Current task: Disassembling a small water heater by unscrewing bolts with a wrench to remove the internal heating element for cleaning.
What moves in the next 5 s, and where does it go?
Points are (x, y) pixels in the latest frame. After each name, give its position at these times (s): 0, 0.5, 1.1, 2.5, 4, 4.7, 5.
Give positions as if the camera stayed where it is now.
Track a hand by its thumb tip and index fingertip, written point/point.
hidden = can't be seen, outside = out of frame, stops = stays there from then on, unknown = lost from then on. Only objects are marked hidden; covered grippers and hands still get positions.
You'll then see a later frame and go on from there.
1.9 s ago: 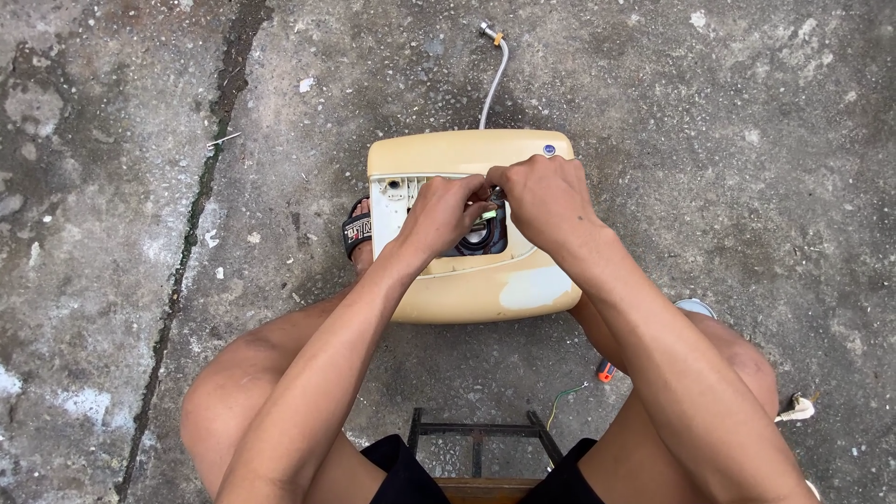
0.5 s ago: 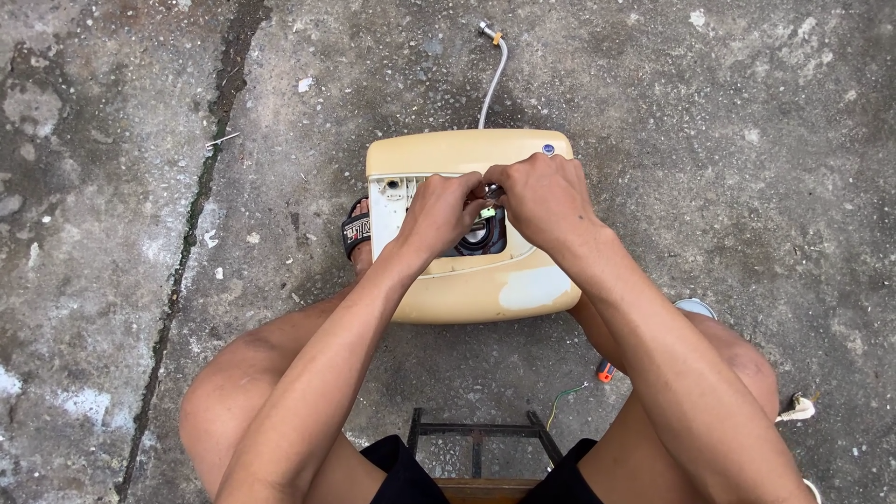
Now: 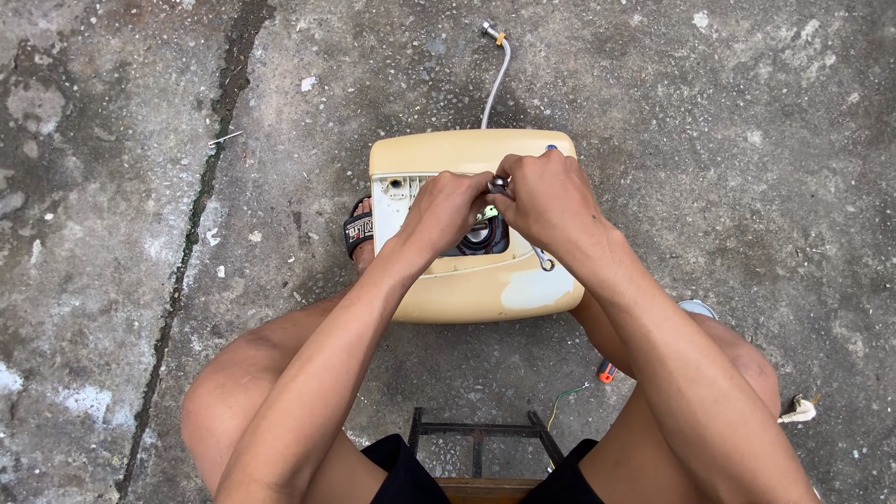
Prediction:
silver wrench pair: (500, 188) (505, 231) (491, 191) (492, 186) (491, 169) (499, 191) (497, 186)
right hand: (505, 196)/(505, 181) (501, 206)/(511, 200) (514, 188)/(489, 185) (517, 188)/(500, 181) (508, 172)/(497, 165) (508, 203)/(511, 187) (517, 185)/(503, 187)

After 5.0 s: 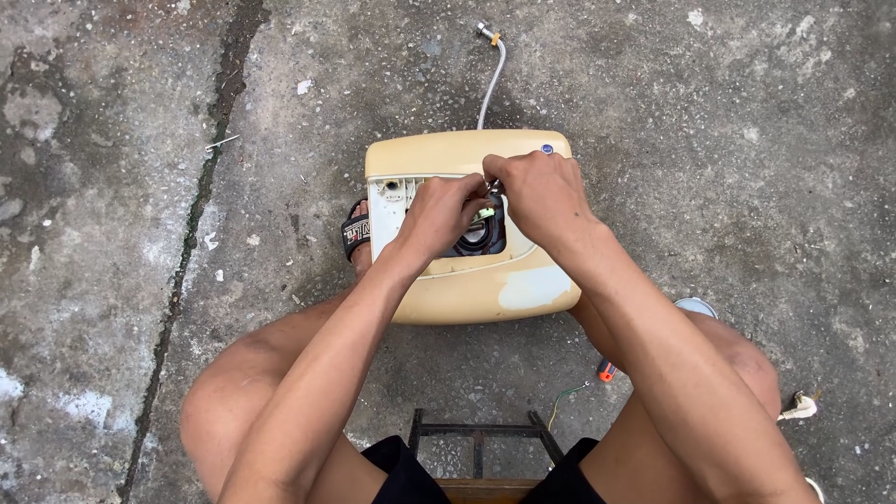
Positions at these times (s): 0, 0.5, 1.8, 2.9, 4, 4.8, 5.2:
silver wrench pair: (494, 186) (493, 170) (491, 181) (491, 174) (498, 195) (529, 162) (571, 138)
left hand: (484, 201)/(482, 199) (482, 188)/(484, 189) (480, 194)/(481, 198) (480, 191)/(479, 193) (485, 213)/(482, 209) (468, 234)/(470, 206) (472, 214)/(476, 193)
right hand: (514, 185)/(500, 187) (508, 179)/(502, 166) (503, 192)/(497, 176) (500, 185)/(495, 166) (513, 181)/(490, 194) (560, 160)/(535, 151) (586, 147)/(579, 125)

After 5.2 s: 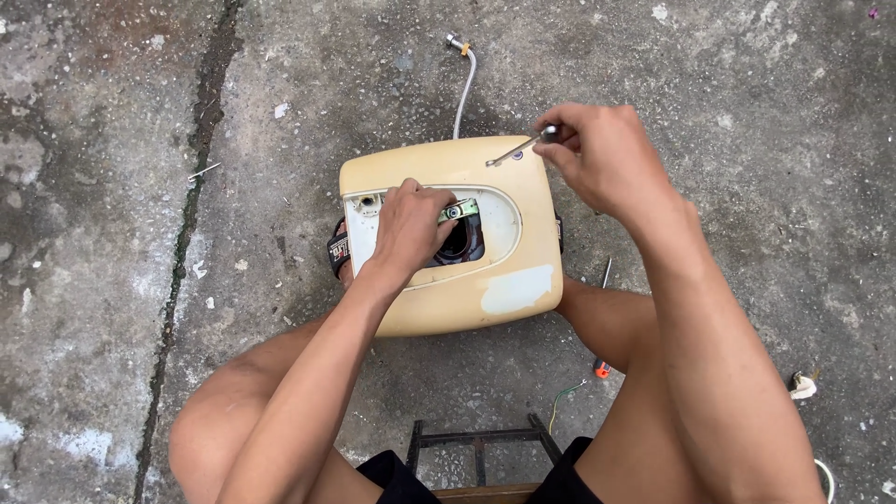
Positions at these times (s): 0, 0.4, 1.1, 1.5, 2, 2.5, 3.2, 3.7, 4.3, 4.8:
silver wrench pair: (532, 143) (587, 191) (707, 236) (836, 330) (791, 387) (770, 415) (764, 430) (696, 403) (652, 347) (653, 333)
green metal bracket: (456, 211) (476, 178) (610, 152) (770, 264) (711, 355) (703, 367) (693, 348) stops
left hand: (449, 223)/(451, 202) (468, 195)/(478, 162) (545, 161)/(536, 89) (518, 165)/(518, 129) (472, 196)/(471, 178) (445, 246)/(446, 227) (461, 294)/(457, 280) (463, 277)/(458, 259) (565, 194)/(560, 159) (555, 193)/(551, 168)
right hand: (548, 150)/(539, 130) (587, 157)/(583, 162) (656, 152)/(662, 176) (798, 279)/(797, 303) (709, 358)/(703, 364) (679, 377)/(678, 380) (718, 422)/(706, 418) (662, 341)/(640, 357) (623, 338)/(631, 330) (654, 322)/(654, 322)

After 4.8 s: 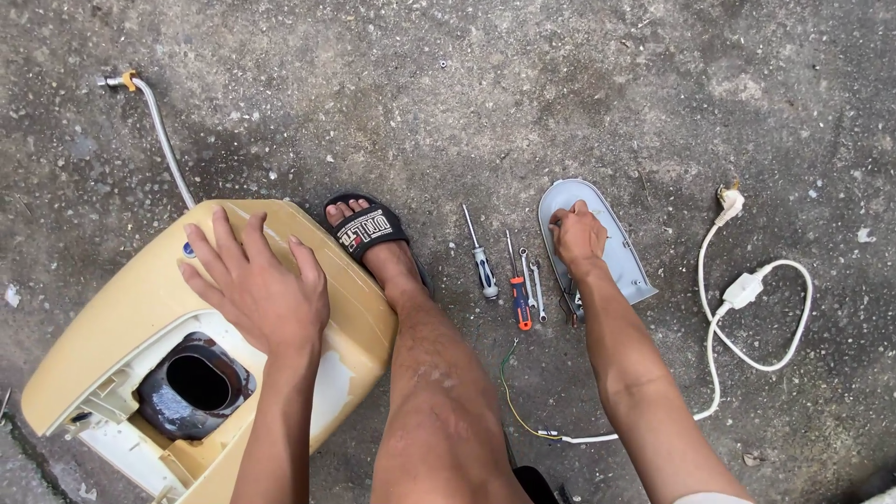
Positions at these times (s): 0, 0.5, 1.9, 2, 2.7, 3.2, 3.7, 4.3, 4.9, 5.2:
beige water heater: (210, 357) (210, 357) (210, 357) (210, 357) (210, 357) (210, 357) (240, 350) (266, 423) (260, 380) (238, 407)
small metal nut: (444, 63) (444, 63) (437, 65) (451, 92) (608, 285) hidden hidden hidden hidden hidden
left hand: (292, 241)/(260, 218) (289, 242)/(261, 219) (288, 205)/(277, 195) (289, 200)/(277, 198) (262, 332)/(236, 299) (182, 467)/(177, 435) (258, 339)/(241, 333) (307, 402)/(294, 395) (274, 344)/(278, 321) (276, 328)/(286, 320)
right hand: (552, 228)/(552, 227) (586, 232)/(585, 233) (457, 61)/(441, 76) (454, 104)/(450, 107) (604, 284)/(604, 277) (617, 269)/(617, 255) (338, 428)/(305, 407) (295, 405)/(318, 312) (308, 371)/(326, 298) (306, 371)/(329, 298)

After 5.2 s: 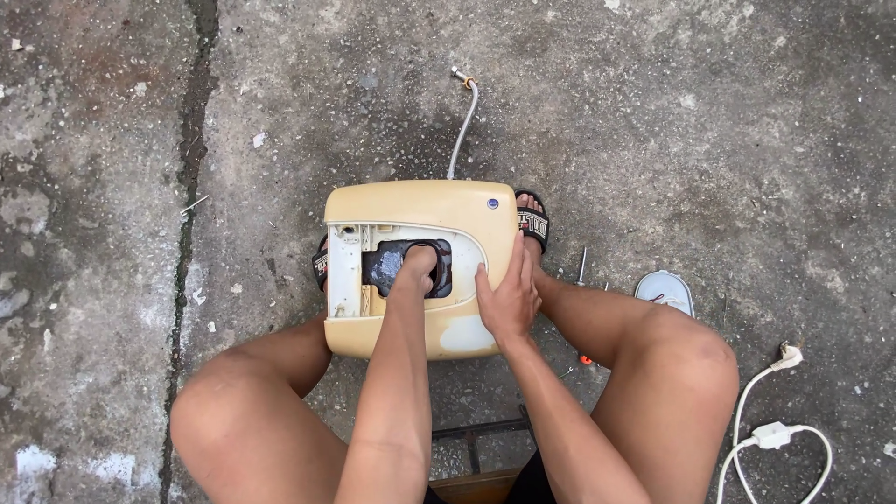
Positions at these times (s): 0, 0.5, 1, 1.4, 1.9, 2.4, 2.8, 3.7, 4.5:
left hand: (436, 247)/(432, 250) (436, 253)/(439, 253) (452, 235)/(455, 234) (430, 262)/(433, 259) (446, 244)/(448, 240) (433, 260)/(433, 250) (436, 249)/(435, 248) (425, 271)/(418, 263) (408, 256)/(405, 240)

